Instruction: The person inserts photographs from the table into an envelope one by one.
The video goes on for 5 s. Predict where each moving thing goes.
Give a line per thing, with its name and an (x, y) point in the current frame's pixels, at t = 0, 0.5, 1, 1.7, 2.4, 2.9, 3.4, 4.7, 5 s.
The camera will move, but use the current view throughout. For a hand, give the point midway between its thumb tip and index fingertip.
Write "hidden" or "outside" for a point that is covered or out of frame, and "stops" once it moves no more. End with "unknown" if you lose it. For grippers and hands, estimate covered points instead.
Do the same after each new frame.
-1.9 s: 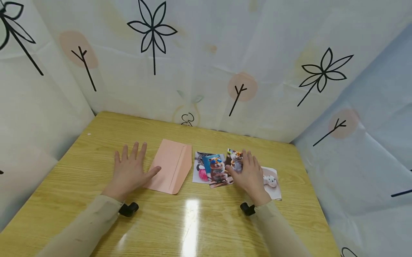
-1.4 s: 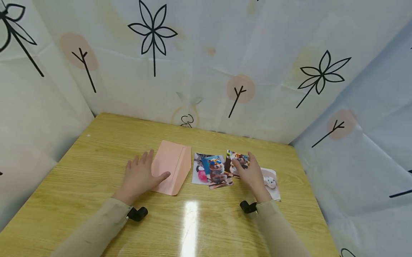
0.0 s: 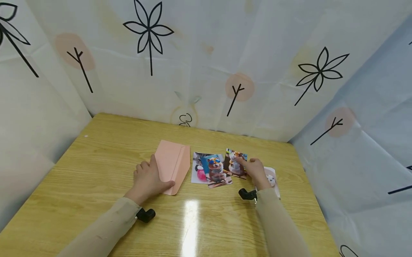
pink envelope: (169, 166) (168, 166) (167, 166) (169, 160) (169, 159) (168, 159) (170, 158) (177, 158) (177, 158)
photo of white and orange hamster: (235, 163) (235, 163) (235, 163) (235, 162) (236, 163) (237, 162) (233, 154) (207, 150) (206, 150)
left hand: (161, 170) (157, 172) (153, 176) (155, 170) (154, 168) (154, 168) (156, 167) (165, 168) (165, 167)
right hand: (244, 159) (244, 160) (243, 161) (241, 162) (242, 165) (247, 163) (242, 157) (218, 153) (215, 154)

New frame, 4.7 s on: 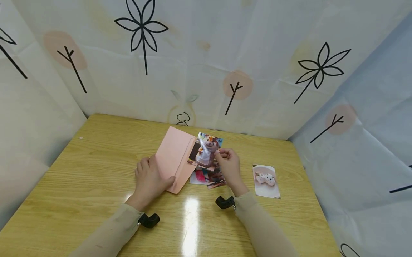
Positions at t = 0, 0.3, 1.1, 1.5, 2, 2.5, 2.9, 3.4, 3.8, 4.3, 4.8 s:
pink envelope: (174, 159) (174, 159) (173, 158) (174, 159) (177, 160) (181, 163) (181, 163) (177, 161) (174, 161) stops
photo of white and orange hamster: (205, 151) (203, 151) (192, 160) (188, 160) (190, 161) (191, 160) (190, 160) (185, 159) (182, 159) (179, 158) (178, 158)
right hand: (216, 153) (213, 154) (200, 160) (196, 159) (195, 158) (191, 159) (189, 159) (191, 156) (204, 153) (221, 162) (222, 171)

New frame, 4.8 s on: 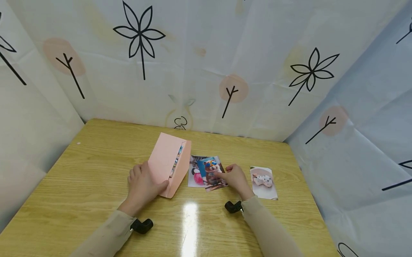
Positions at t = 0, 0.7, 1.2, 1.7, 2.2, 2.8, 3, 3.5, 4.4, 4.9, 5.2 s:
photo of white and orange hamster: (176, 161) (178, 162) (178, 163) (179, 163) (180, 163) (181, 164) (182, 164) (182, 164) (180, 171) hidden hidden
blue photo of animal in sunglasses: (212, 173) (213, 172) (214, 173) (215, 173) (215, 168) (217, 148) (216, 147) (211, 149) (201, 154) (193, 162) (191, 165)
right hand: (220, 173) (216, 178) (218, 175) (223, 170) (223, 165) (222, 155) (221, 155) (216, 156) (206, 162) (198, 169) (196, 170)

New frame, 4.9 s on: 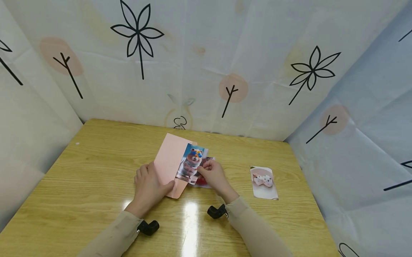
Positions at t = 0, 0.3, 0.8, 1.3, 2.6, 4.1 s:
blue photo of animal in sunglasses: (192, 163) (190, 166) (189, 166) (189, 166) (187, 166) (177, 163)
right hand: (198, 170) (196, 171) (194, 168) (193, 169) (188, 169) (265, 168)

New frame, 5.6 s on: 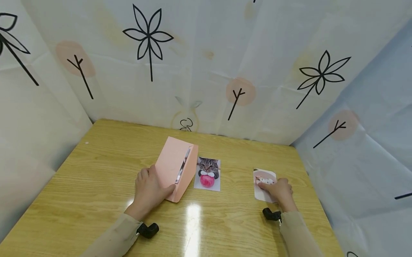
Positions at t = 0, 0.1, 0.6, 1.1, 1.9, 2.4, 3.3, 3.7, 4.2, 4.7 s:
pale photo of white plush toys: (265, 186) (265, 186) (264, 186) (258, 184) (232, 166) (215, 162) (200, 173) (199, 176) stops
right hand: (270, 185) (270, 185) (270, 184) (267, 179) (241, 166) (224, 164) (208, 176) (207, 177) (207, 173) (205, 172)

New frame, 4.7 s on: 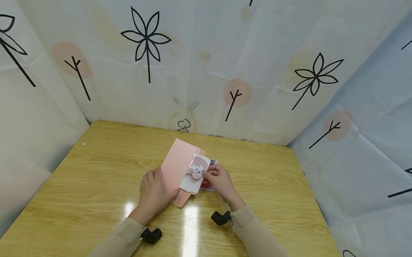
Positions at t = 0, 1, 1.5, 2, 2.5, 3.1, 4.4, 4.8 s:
pale photo of white plush toys: (195, 174) (194, 173) (193, 172) (191, 174) (190, 173) (182, 169) stops
right hand: (203, 172) (202, 170) (197, 169) (194, 170) (193, 168) (209, 161) (210, 167) (211, 167)

